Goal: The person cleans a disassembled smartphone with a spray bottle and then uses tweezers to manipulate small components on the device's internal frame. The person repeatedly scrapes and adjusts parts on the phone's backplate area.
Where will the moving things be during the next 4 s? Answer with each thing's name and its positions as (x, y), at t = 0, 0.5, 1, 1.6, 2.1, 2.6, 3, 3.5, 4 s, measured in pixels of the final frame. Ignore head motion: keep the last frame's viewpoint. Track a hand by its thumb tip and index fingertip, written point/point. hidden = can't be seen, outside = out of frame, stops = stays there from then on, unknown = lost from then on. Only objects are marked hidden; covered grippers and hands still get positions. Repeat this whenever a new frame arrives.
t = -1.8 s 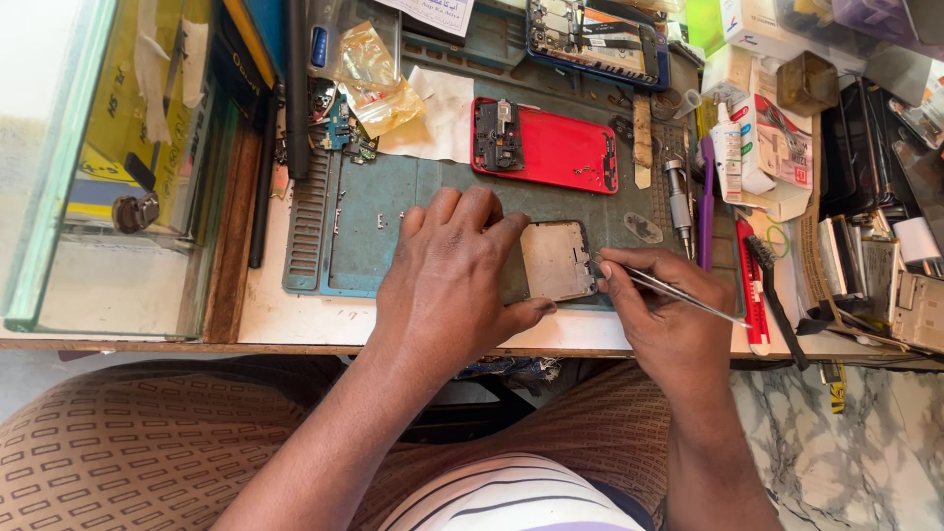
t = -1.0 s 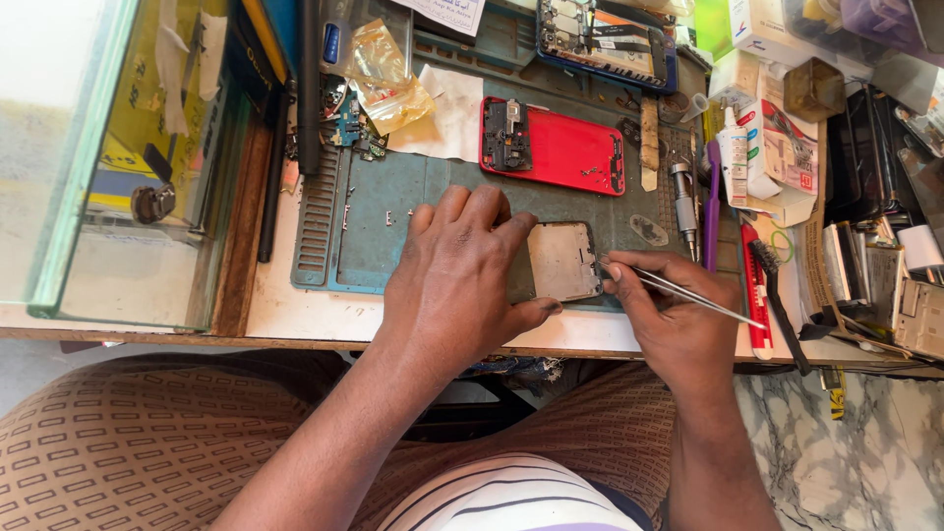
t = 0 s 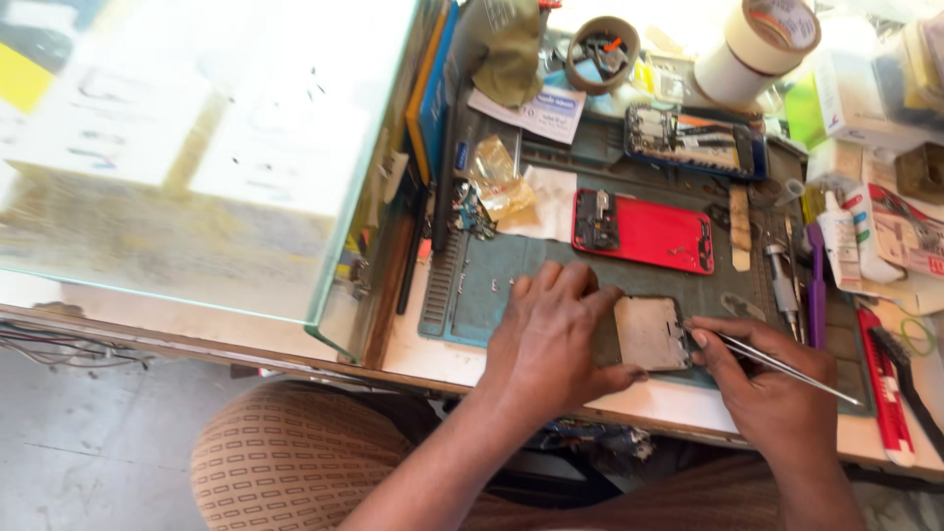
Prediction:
metal tweezers: (774, 366) (789, 368) (796, 366) (772, 366) (762, 373) (762, 368) (759, 366) (769, 361) (762, 352)
right hand: (704, 338)/(700, 322) (719, 340)/(715, 321) (740, 330)/(728, 313) (718, 336)/(714, 318) (705, 332)/(704, 308) (709, 332)/(708, 316) (708, 328)/(705, 311) (708, 326)/(705, 311) (704, 319)/(704, 302)

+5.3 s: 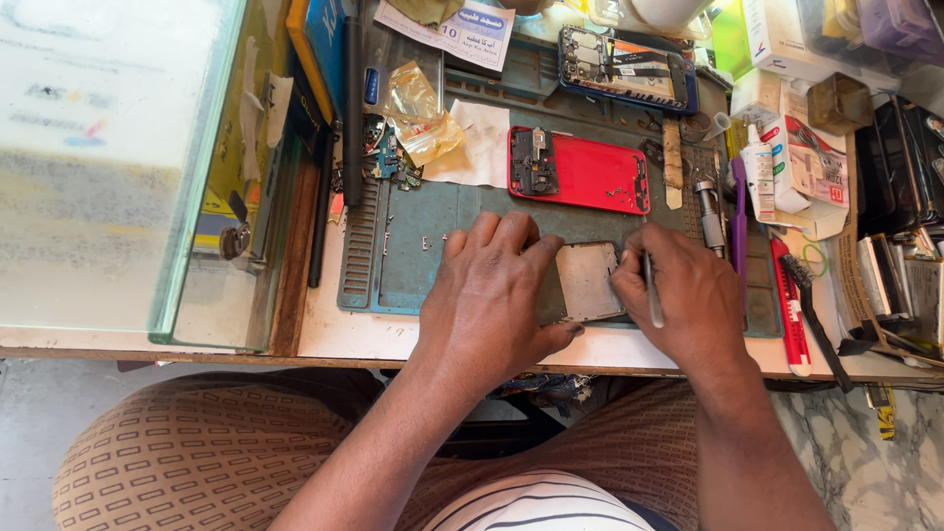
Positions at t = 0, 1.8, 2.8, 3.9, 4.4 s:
black and silver phone frame: (562, 285) (541, 285) (587, 299) (598, 418) (591, 440)
metal tweezers: (651, 288) (682, 284) stops
clear spray bottle with white nozzle: hidden hidden hidden (670, 421) (679, 401)
left hand: (569, 332)/(553, 244) (544, 343)/(538, 217) (590, 349)/(550, 164) (599, 367)/(624, 280) (607, 386)/(646, 314)
right hand: (622, 264)/(637, 256) outside (897, 271)/outside (639, 422)/(685, 299) (621, 408)/(675, 322)

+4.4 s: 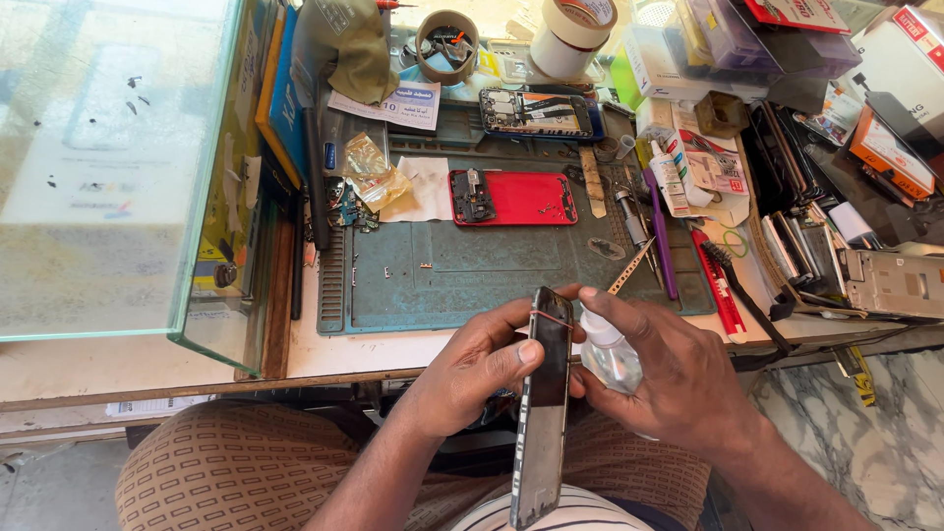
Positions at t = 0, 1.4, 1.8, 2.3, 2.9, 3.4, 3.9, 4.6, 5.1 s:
black and silver phone frame: (543, 404) (526, 365) (515, 340) (511, 328) (509, 320) (497, 321) (504, 355) (537, 398) (503, 359)
clear spray bottle with white nozzle: (615, 361) (606, 425) (613, 425) (608, 430) (609, 433) (602, 477) (661, 377) (627, 368) (630, 375)
left hand: (533, 346)/(575, 295) (507, 331)/(531, 255) (498, 346)/(496, 226) (499, 354)/(482, 217) (491, 347)/(475, 218) (466, 336)/(457, 213) (455, 294)/(513, 243) (515, 320)/(576, 309) (471, 295)/(539, 268)
right hand: (575, 381)/(594, 294) (577, 450)/(576, 358) (583, 455)/(587, 358) (577, 457)/(583, 361) (582, 465)/(588, 366) (581, 516)/(550, 394) (631, 405)/(652, 292) (581, 393)/(598, 296) (599, 399)/(621, 298)

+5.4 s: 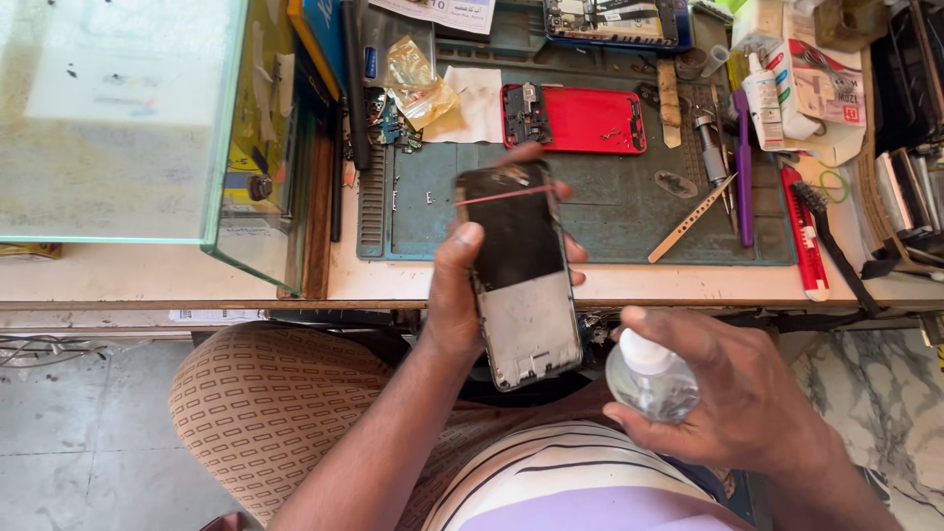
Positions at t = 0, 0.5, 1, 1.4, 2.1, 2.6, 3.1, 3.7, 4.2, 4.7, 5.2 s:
black and silver phone frame: (519, 274) (487, 249) (483, 250) (482, 248) (471, 245) (472, 246) (476, 250) (562, 379) (586, 390) (567, 362) (569, 355)
clear spray bottle with white nozzle: (652, 381) (629, 383) (631, 383) (604, 392) (624, 399) (624, 394) (629, 391) (704, 310) (699, 330) (714, 336) (706, 339)
left hand: (477, 228)/(527, 151) (422, 214)/(461, 125) (411, 210)/(450, 132) (409, 214)/(442, 134) (355, 193)/(450, 126) (362, 189)/(457, 126) (388, 188)/(469, 127) (581, 275)/(648, 264) (613, 289)/(662, 340) (582, 253)/(646, 238) (576, 248)/(640, 238)
right hand: (615, 413)/(647, 315) (593, 417)/(617, 318) (591, 415)/(619, 307) (566, 428)/(587, 325) (582, 432)/(620, 315) (584, 426)/(621, 310) (589, 416)/(626, 303) (675, 346)/(690, 246) (675, 371)/(658, 267) (672, 364)/(695, 265) (666, 373)/(678, 270)

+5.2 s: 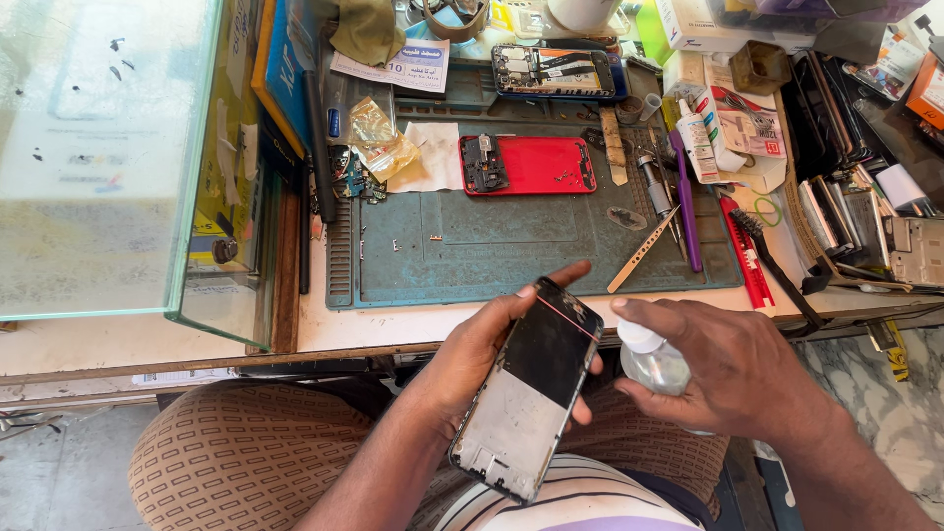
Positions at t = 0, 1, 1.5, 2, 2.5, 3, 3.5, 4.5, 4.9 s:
black and silver phone frame: (529, 386) (488, 318) (481, 307) (480, 302) (458, 294) (462, 277) (439, 227) (471, 233) (470, 248)
metal tweezers: (642, 251) hidden hidden hidden hidden hidden hidden (673, 248) (661, 263)
clear spray bottle with white nozzle: (656, 360) (595, 431) (593, 430) (564, 432) (822, 267) hidden hidden hidden hidden
left hand: (526, 284)/(588, 270) (414, 254)/(475, 204) (396, 257)/(457, 198) (404, 272)/(439, 202) (385, 258)/(423, 194) (395, 229)/(424, 179) (385, 199)/(376, 155) (469, 275)/(424, 174) (449, 294)/(409, 206)
right hand: (626, 396)/(624, 297) (573, 460)/(560, 365) (566, 467)/(558, 365) (534, 459)/(527, 367) (772, 279)/(843, 191) (821, 104)/(852, 45) (776, 85)/(783, 43) (652, 261)/(653, 239) (644, 254)/(658, 246)

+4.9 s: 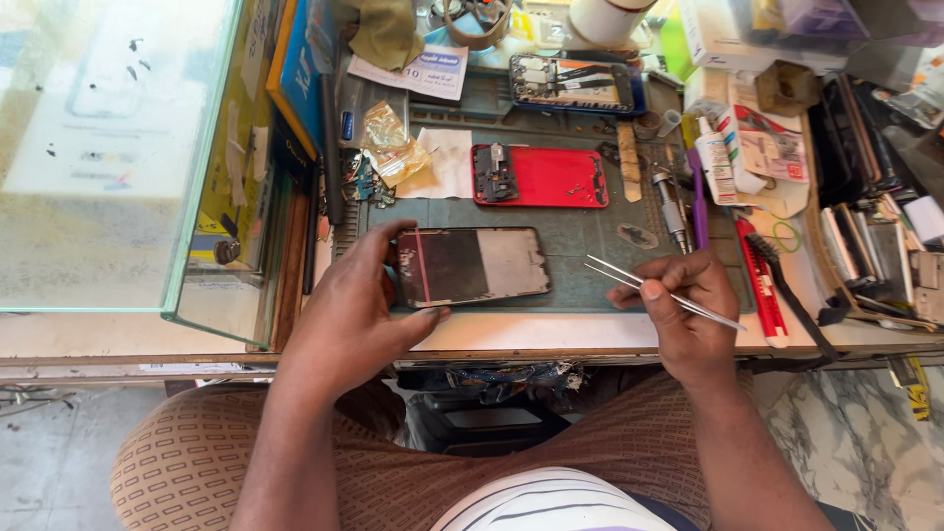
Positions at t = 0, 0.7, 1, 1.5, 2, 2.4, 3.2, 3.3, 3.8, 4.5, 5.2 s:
black and silver phone frame: (470, 265) (509, 273) stops
metal tweezers: (665, 294) (644, 284) (588, 258) (528, 229) (511, 230) (513, 230) (514, 225) (513, 224) (515, 226) (512, 229) (511, 237)
left hand: (446, 315)/(411, 222) (467, 326)/(425, 228) (458, 324)/(424, 237) (456, 314)/(429, 254) (455, 305)/(428, 269) (458, 305)/(433, 265) (457, 305)/(431, 271) (457, 305)/(431, 269) (454, 304)/(432, 263) (456, 303)/(429, 265) (457, 304)/(429, 270)
right hand: (648, 284)/(664, 275) (608, 276)/(611, 260) (546, 262)/(545, 241) (488, 243)/(482, 224) (477, 244)/(471, 232) (476, 244)/(469, 231) (473, 231)/(469, 223) (471, 235)/(466, 226) (472, 238)/(467, 227) (474, 251)/(468, 230) (477, 256)/(471, 237)

